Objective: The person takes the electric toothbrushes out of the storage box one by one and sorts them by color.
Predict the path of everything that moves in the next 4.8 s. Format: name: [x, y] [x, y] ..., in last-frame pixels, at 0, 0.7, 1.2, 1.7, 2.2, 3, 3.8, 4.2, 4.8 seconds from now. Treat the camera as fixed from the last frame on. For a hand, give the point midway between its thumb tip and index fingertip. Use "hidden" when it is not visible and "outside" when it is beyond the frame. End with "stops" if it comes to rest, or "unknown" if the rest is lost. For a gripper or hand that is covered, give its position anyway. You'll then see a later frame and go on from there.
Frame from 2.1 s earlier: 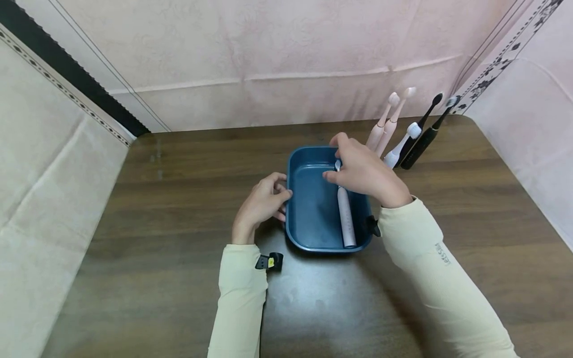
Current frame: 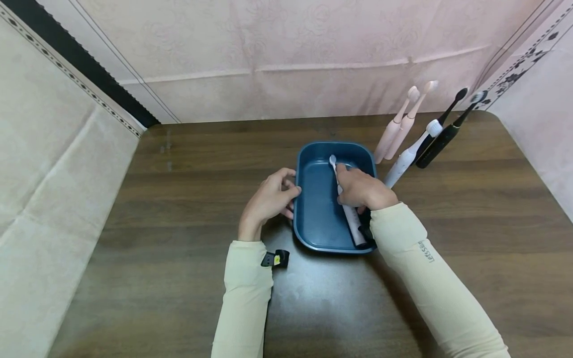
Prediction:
white electric toothbrush: [346, 203] [344, 188] [337, 169] [342, 148] [353, 141] [411, 143] [464, 151] [462, 138] [446, 139]
right hand: [334, 185] [332, 169] [329, 152] [336, 137] [348, 131] [410, 134] [463, 140] [462, 128] [449, 129]

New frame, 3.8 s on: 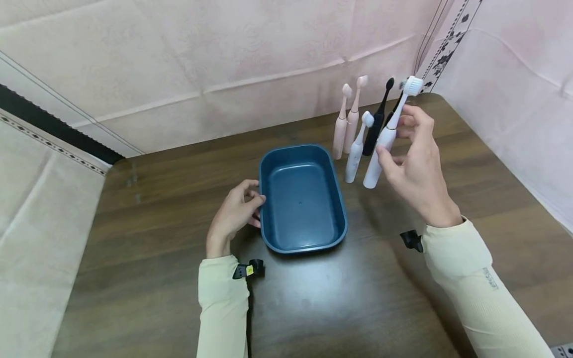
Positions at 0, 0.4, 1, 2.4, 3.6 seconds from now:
white electric toothbrush: [388, 137] [388, 126] [380, 128] [374, 139] [373, 143]
right hand: [390, 127] [390, 116] [382, 118] [374, 130] [373, 135]

